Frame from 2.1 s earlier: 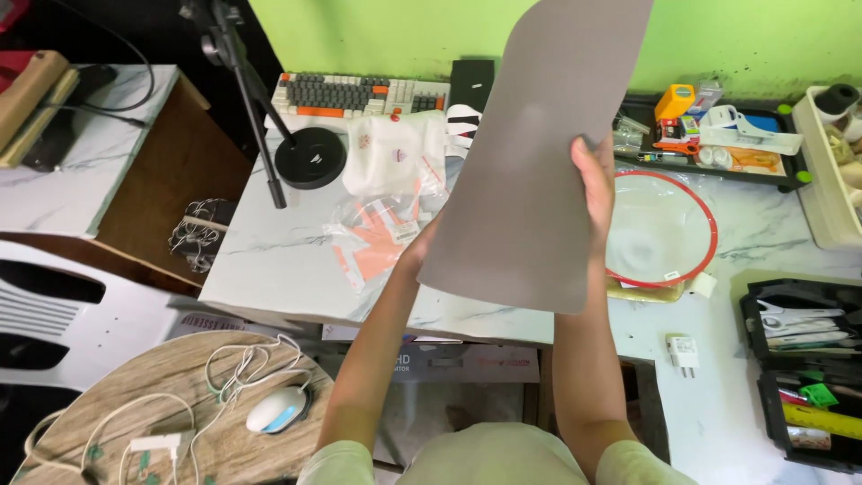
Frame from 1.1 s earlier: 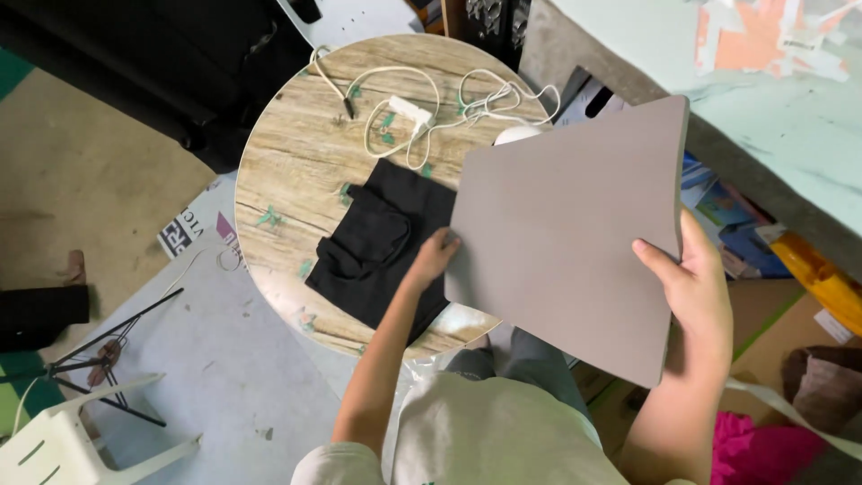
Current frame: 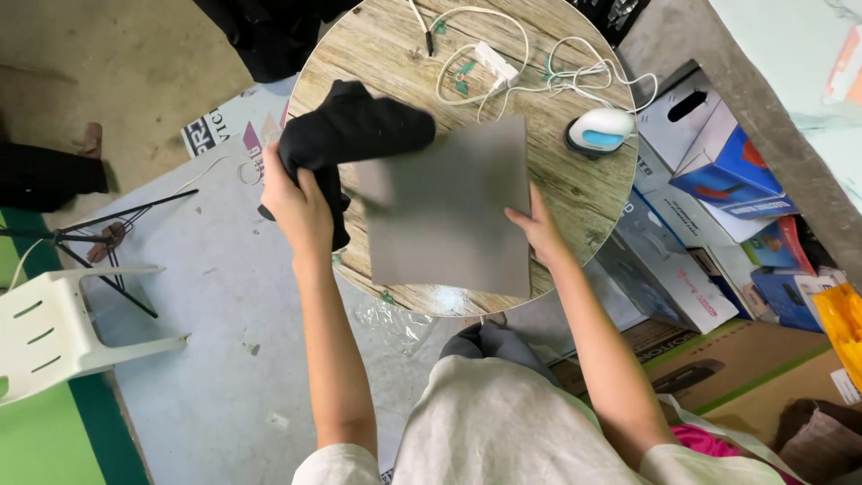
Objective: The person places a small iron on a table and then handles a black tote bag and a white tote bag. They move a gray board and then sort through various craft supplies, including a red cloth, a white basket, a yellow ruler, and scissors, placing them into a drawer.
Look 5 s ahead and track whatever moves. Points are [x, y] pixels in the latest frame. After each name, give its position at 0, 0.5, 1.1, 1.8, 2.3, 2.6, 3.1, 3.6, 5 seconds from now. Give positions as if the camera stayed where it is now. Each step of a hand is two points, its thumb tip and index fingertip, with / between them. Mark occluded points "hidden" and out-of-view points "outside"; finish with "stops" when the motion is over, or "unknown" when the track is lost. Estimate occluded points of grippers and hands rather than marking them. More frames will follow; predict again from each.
gray board: [447, 209] [497, 235] [544, 185] stops
black tote bag: [337, 141] [417, 176] [422, 175] [457, 226] [475, 237] [483, 201] [463, 242] [466, 230] [454, 226]
small white and blue iron: [601, 131] [601, 131] [601, 131] [601, 131] [601, 131] [601, 131] [601, 131] [601, 131] [627, 120]
left hand: [295, 170]/[283, 137] [362, 171]/[367, 143] [359, 167]/[377, 155] [405, 277]/[373, 267] [421, 209]/[410, 202] [394, 190]/[400, 180] [387, 241]/[404, 251] [393, 255]/[384, 252] [559, 165]/[565, 145]
right hand: [504, 210]/[514, 172] [536, 215]/[545, 200] [488, 204]/[477, 211] [532, 216]/[539, 195] [529, 249]/[532, 239] [569, 175]/[570, 157] [525, 244]/[533, 228] [536, 223]/[553, 205] [627, 154]/[648, 145]

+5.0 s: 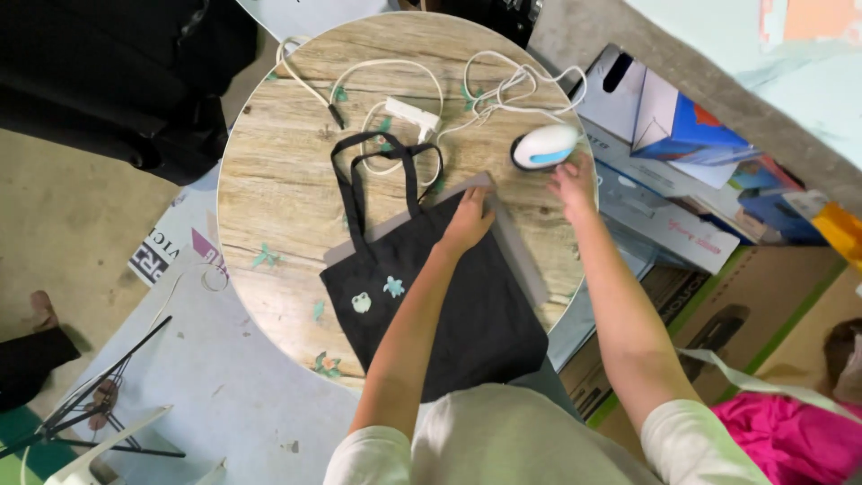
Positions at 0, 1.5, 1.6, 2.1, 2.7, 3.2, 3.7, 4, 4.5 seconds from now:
small white and blue iron: [544, 147] [504, 162] [504, 162] [504, 162] [504, 162] [504, 162] hidden hidden hidden
left hand: [493, 212]/[492, 190] [409, 211]/[390, 198] [434, 228]/[424, 214] [564, 286]/[569, 274] [834, 226]/[839, 212] outside outside outside outside
right hand: [558, 169]/[576, 152] [485, 243]/[483, 224] [479, 255]/[475, 237] [571, 288]/[574, 269] [841, 246]/[845, 229] outside outside outside outside

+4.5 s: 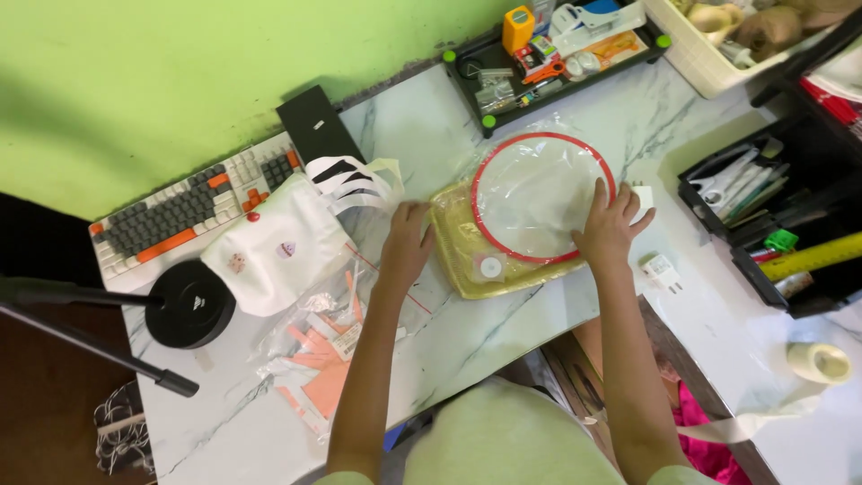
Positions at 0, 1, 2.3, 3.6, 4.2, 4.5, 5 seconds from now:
left hand: [434, 227]/[430, 204] [468, 220]/[459, 205] [524, 226]/[516, 192] outside outside outside outside
right hand: [569, 234]/[599, 182] [582, 203]/[621, 172] [609, 268]/[629, 238] outside outside outside outside

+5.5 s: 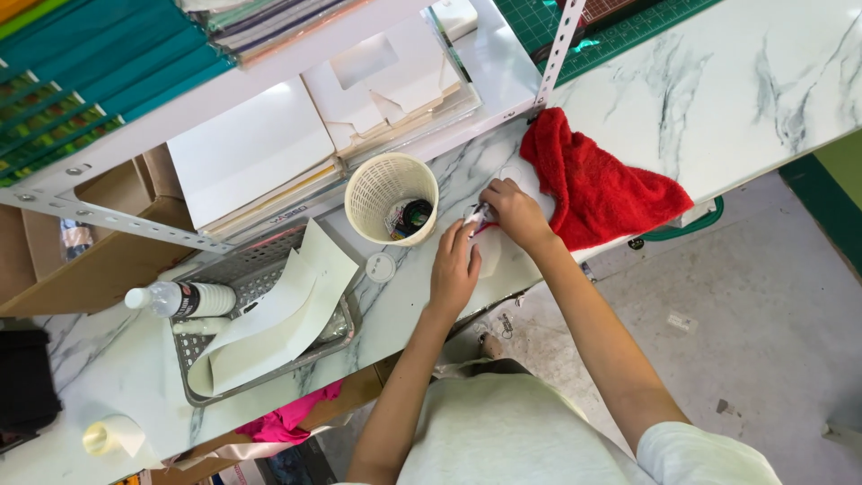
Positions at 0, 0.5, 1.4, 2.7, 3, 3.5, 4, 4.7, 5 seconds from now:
white tag with red loop: [485, 242] [453, 233] [406, 298] [456, 378] [456, 378] hidden hidden hidden hidden
round badge with black and white paper edge: [478, 216] [517, 289] [517, 289] hidden hidden hidden hidden hidden hidden
left hand: [476, 247]/[472, 221] [462, 267]/[464, 257] [395, 281]/[396, 283] [611, 299]/[612, 286] [681, 315]/[686, 299] [795, 316]/[799, 307] outside outside outside
right hand: [494, 209]/[483, 201] [517, 235]/[511, 227] [478, 211]/[476, 181] [623, 297]/[629, 294] [692, 324]/[696, 304] [804, 325]/[812, 309] outside outside outside

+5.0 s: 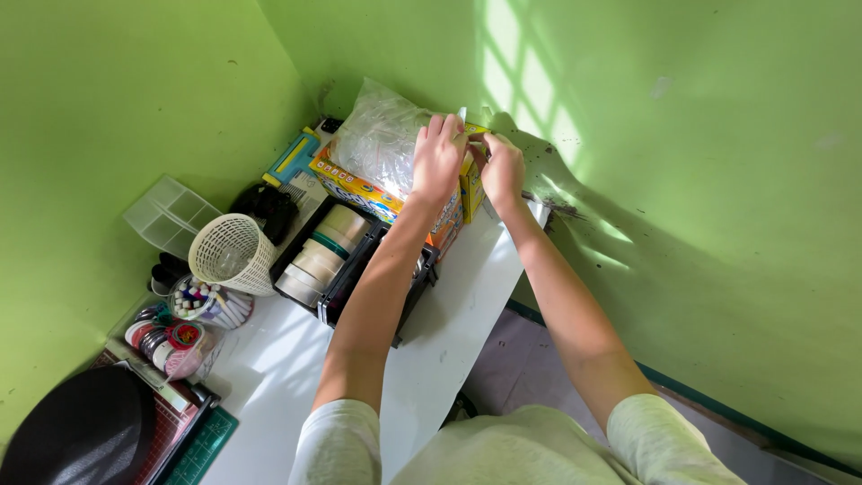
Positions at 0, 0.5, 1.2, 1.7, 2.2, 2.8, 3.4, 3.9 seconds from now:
clear zip bag of small parts: [384, 137] [410, 124] [401, 105] [410, 103] [408, 102] [407, 106] [426, 98] [419, 101]
left hand: [465, 150]/[463, 146] [432, 194]/[430, 190] [437, 166]/[434, 161] [435, 156]/[429, 156] [433, 156]/[427, 155] [442, 168]/[437, 162] [433, 180]/[441, 164] [442, 178]/[443, 162]
right hand: [471, 145]/[472, 135] [491, 129]/[491, 128] [460, 161]/[457, 146] [463, 158]/[462, 151] [455, 152]/[452, 148] [456, 146]/[451, 142] [465, 148]/[465, 147] [464, 172]/[454, 166]

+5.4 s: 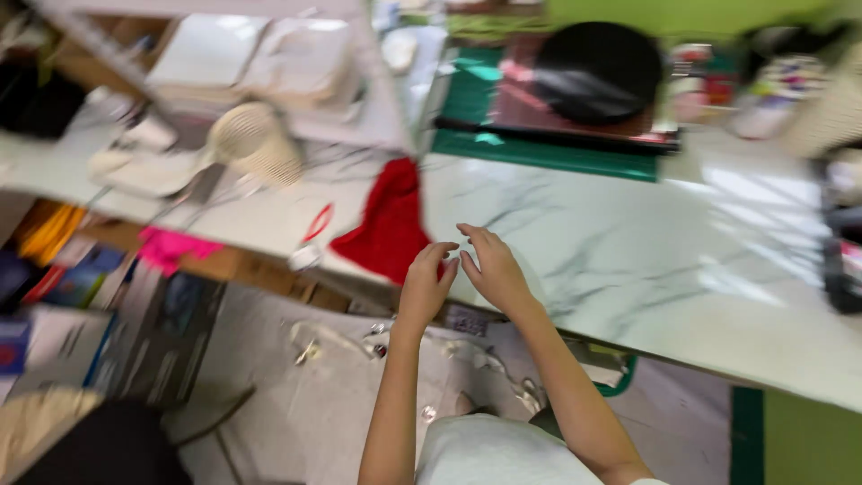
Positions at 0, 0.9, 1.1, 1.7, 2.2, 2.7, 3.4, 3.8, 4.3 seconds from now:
red cloth: [387, 226] [337, 186] [331, 181] [334, 174] [361, 156] [350, 158] [346, 164] [339, 168] [339, 168]
white round mesh basket: [256, 144] [256, 144] [256, 144] [269, 118] [262, 138] [271, 105] [314, 105] stops
white tag with red loop: [314, 225] [265, 194] [245, 176] [201, 153] [146, 147] [165, 125] [212, 122] [218, 190] [222, 188]
white round plastic badge back: hidden [214, 158] [214, 158] [214, 158] hidden hidden hidden [249, 166] [258, 164]
left hand: [458, 261]/[455, 244] [291, 218]/[284, 205] [266, 198]/[261, 194] [238, 139]/[232, 130] [211, 156]/[206, 142] [223, 125]/[219, 118] [259, 109]/[261, 92] [255, 176]/[247, 162] [256, 166]/[261, 168]
right hand: [461, 254]/[459, 227] [328, 194]/[320, 177] [326, 186]/[317, 171] [343, 172]/[347, 152] [326, 135]/[331, 127] [313, 155]/[324, 130] [308, 164]/[311, 152] [263, 156]/[254, 131] [259, 159]/[265, 151]

